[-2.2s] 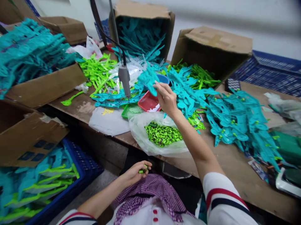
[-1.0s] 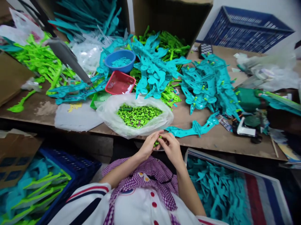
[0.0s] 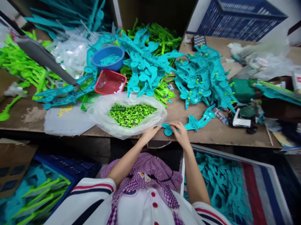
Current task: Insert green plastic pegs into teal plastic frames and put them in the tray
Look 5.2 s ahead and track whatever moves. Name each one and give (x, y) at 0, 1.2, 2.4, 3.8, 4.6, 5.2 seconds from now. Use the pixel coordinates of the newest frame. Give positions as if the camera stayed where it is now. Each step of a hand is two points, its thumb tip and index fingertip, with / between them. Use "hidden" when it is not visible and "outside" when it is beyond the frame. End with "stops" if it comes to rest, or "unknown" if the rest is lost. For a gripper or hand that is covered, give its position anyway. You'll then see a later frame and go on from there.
teal plastic frame: (192, 123) (195, 127) (184, 131) (195, 139) (223, 73) hidden
handful of green pegs: hidden hidden hidden hidden (147, 148) (136, 151)
left hand: (163, 126)/(161, 121) (154, 125)/(156, 127) (182, 139)/(178, 135) (193, 148)/(187, 152) (152, 141)/(153, 141) (139, 142)/(141, 149)
right hand: (171, 126)/(169, 125) (172, 131)/(173, 123) (220, 130)/(218, 127) (208, 141)/(202, 130) (212, 74)/(223, 67) (142, 70)/(146, 67)

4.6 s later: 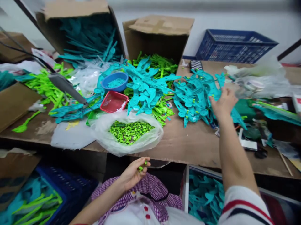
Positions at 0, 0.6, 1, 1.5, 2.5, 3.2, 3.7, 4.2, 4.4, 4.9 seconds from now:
teal plastic frame: hidden (141, 80) (149, 76) (157, 82) (120, 98) (197, 131) (183, 145) (185, 144) (185, 144) (188, 147)
handful of green pegs: (142, 166) (130, 169) (129, 163) (134, 153) hidden (125, 151) (148, 163) hidden hidden hidden
left hand: (147, 159)/(149, 158) (135, 159)/(136, 167) (133, 154)/(134, 161) (137, 146)/(139, 148) (128, 112)/(127, 117) (129, 154)/(133, 147) (155, 155)/(158, 159) unknown
right hand: (206, 95)/(217, 89) (142, 90)/(146, 87) (154, 84)/(157, 83) (160, 94)/(160, 101) (148, 88)/(144, 91) (175, 141)/(175, 142) (169, 160)/(169, 157) (166, 153)/(165, 151) (166, 149)/(168, 147) (163, 147)/(161, 143)

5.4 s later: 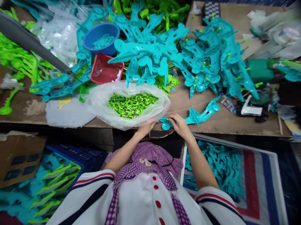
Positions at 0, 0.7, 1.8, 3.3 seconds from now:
teal plastic frame: (194, 117) (195, 120) (195, 117) (188, 120)
left hand: (158, 122)/(157, 120) (158, 121)/(157, 119) (189, 127)/(194, 121) (181, 126)/(186, 124)
right hand: (169, 120)/(166, 119) (163, 121)/(160, 121) (226, 115)/(226, 114) (218, 107)/(217, 112)

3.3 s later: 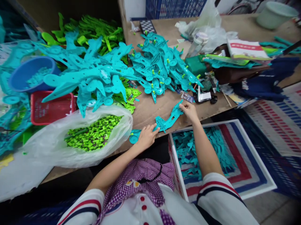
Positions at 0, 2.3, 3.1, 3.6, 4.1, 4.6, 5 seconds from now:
teal plastic frame: (161, 124) hidden (148, 67) (121, 98) stops
teal plastic frame: (89, 78) (89, 78) (89, 78) (89, 78) (89, 78) (105, 81) (166, 127)

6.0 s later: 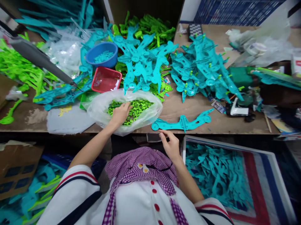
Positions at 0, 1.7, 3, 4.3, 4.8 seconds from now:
handful of green pegs: (127, 109) (145, 108) hidden (157, 132) (149, 125)
left hand: (131, 108)/(130, 105) (149, 100)/(149, 101) (180, 118)/(178, 118) (159, 122)/(164, 123) (154, 123)/(155, 119)
right hand: (161, 133)/(158, 130) (142, 105)/(142, 107) (210, 112)/(208, 112) (162, 128)/(164, 129) (170, 112)/(169, 114)

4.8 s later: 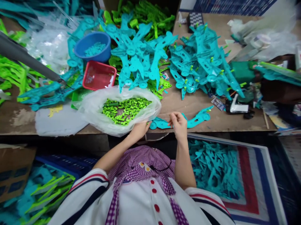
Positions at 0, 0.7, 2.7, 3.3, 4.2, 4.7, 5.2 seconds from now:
teal plastic frame: (156, 58) (156, 58) (156, 56) (211, 75) (188, 113) stops
handful of green pegs: (147, 124) (148, 124) (146, 128) (129, 143) (154, 127) (146, 125) hidden
left hand: (152, 121)/(153, 117) (151, 122)/(151, 119) (149, 125)/(152, 122) (132, 133)/(137, 137) (155, 120)/(161, 116) (151, 121)/(152, 119) (154, 122)/(154, 121)
right hand: (170, 110)/(168, 112) (155, 118)/(153, 119) (150, 61)/(156, 61) (192, 102)/(202, 105) (157, 132)/(154, 127) (163, 114)/(163, 114) (166, 114)/(164, 114)

